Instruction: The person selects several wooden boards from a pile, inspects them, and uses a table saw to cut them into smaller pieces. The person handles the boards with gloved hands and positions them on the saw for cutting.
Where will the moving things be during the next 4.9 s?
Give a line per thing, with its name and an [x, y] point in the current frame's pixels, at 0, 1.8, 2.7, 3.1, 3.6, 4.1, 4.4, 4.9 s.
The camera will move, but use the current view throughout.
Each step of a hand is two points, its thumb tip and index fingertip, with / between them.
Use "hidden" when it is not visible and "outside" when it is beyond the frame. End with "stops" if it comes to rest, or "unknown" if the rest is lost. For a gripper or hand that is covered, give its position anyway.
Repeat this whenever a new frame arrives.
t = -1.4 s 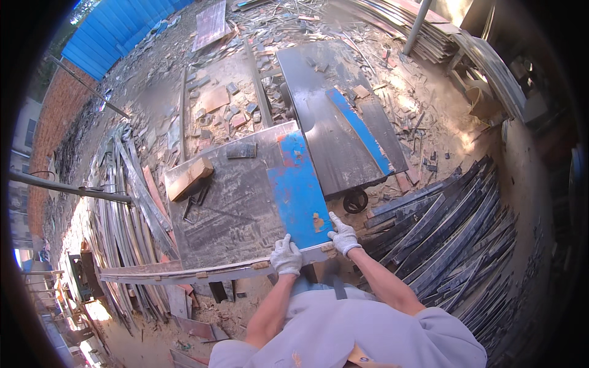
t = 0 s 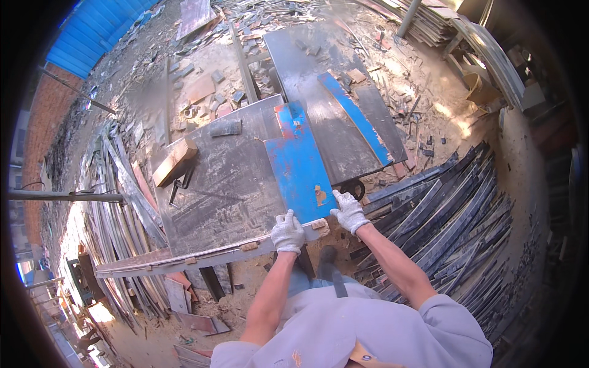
wide blue painted board: [300, 169] [298, 173] [315, 235] [315, 239] [324, 239] stops
sliding saw table with fence: [225, 189] [229, 186] [240, 249] [239, 262] stops
long narrow blue wooden strip: hidden [327, 130] [368, 152] [400, 176] stops
left hand: [294, 220]/[291, 212] [294, 207]/[291, 201] [316, 285]/[311, 277] [316, 289]/[310, 282] [325, 292]/[321, 286] [327, 292]/[324, 286] stops
right hand: [334, 211]/[335, 191] [344, 172]/[355, 158] [377, 197]/[391, 184] [339, 279]/[342, 259] [349, 277]/[350, 257] [352, 276]/[352, 256] stops

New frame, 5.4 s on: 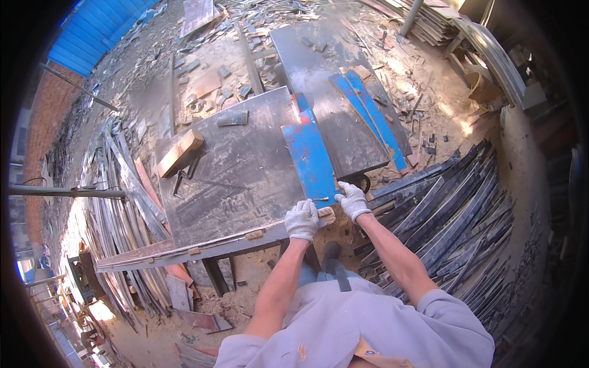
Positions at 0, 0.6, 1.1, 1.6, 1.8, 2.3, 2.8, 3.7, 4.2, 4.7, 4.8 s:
wide blue painted board: [311, 156] [311, 158] [309, 158] [305, 158] [303, 158] [309, 163] [308, 160] [298, 189] [299, 199] stops
notched blue wooden strip: hidden hidden hidden hidden hidden [325, 130] [341, 71] stops
thin small stick: hidden hidden hidden hidden hidden hidden hidden [357, 168] [351, 204] stops
left hand: [313, 205]/[310, 204] [312, 202]/[309, 205] [310, 197]/[307, 200] [308, 194]/[305, 197] [304, 193]/[302, 196] [313, 194]/[310, 195] [312, 203]/[304, 195] [261, 213]/[264, 207] [290, 243]/[277, 196] [292, 246]/[281, 202] [292, 245]/[282, 201]
right hand: [338, 199]/[340, 184] [341, 197]/[338, 185] [339, 192]/[335, 182] [337, 187]/[334, 182] [334, 185]/[330, 177] [347, 160]/[358, 149] [325, 194]/[338, 186] [364, 174]/[363, 148] [362, 200]/[362, 199] [365, 201]/[364, 199] [365, 205]/[363, 202]

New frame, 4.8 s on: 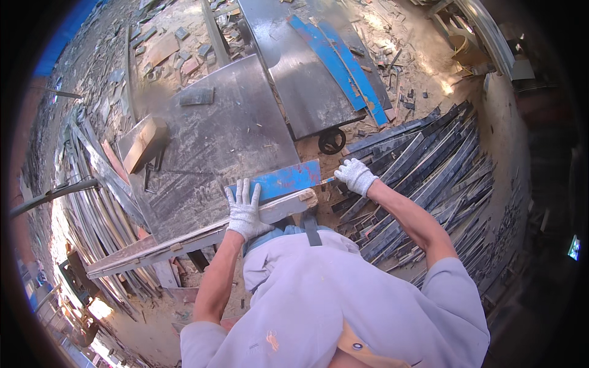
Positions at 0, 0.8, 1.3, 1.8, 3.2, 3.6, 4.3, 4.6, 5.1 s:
wide blue painted board: [275, 183] [273, 184] [272, 179] [273, 175] [307, 168] [307, 166] [295, 170] [310, 186] [353, 248]
sliding saw table with fence: [208, 152] [208, 151] [211, 149] [211, 149] [213, 156] [215, 158] [220, 167] [238, 159] [238, 159]
short blue rectangular piece: hidden hidden hidden hidden hidden hidden [352, 187] [374, 220] [379, 241]
thin small stick: [327, 180] [324, 178] [326, 175] [329, 167] hidden hidden hidden hidden hidden
left hand: [271, 227]/[256, 183] [271, 223]/[255, 187] [263, 216]/[254, 182] [263, 209]/[255, 177] [291, 207]/[283, 176] [289, 202]/[283, 173] [302, 195]/[282, 163] [295, 177]/[291, 173] [353, 257]/[344, 244]
right hand: [343, 179]/[341, 175] [340, 179]/[338, 176] [345, 180]/[342, 175] [346, 176]/[347, 173] [345, 164]/[332, 145] [343, 163]/[331, 141] [358, 195]/[359, 195] [376, 231]/[376, 228] [379, 251]/[375, 248]

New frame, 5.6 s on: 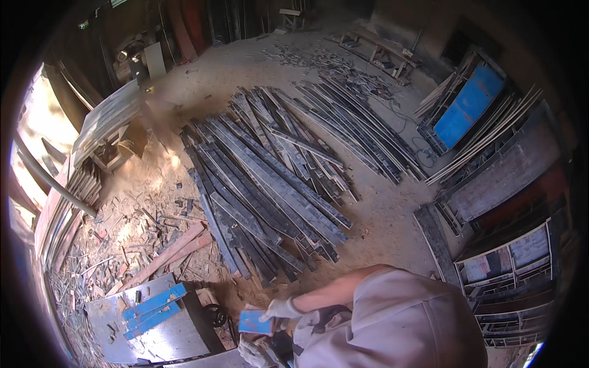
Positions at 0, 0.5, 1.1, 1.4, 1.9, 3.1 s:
sliding saw table with fence: [216, 362] [216, 362] outside outside stops
narrow blue wooden strip: [155, 320] [155, 320] [155, 320] [151, 331] [201, 349] outside
long narrow blue wooden strip: [156, 302] [156, 302] [142, 310] [146, 324] [192, 345] outside
notched blue wooden strip: [147, 324] [147, 324] [147, 324] [147, 329] [197, 345] outside
left hand: [244, 340]/[240, 337] outside outside outside outside/[238, 366] outside
right hand: [260, 315]/[261, 312] [245, 205]/[244, 185] [171, 293]/[159, 284] [180, 321]/[154, 304] [236, 337]/[222, 328] outside

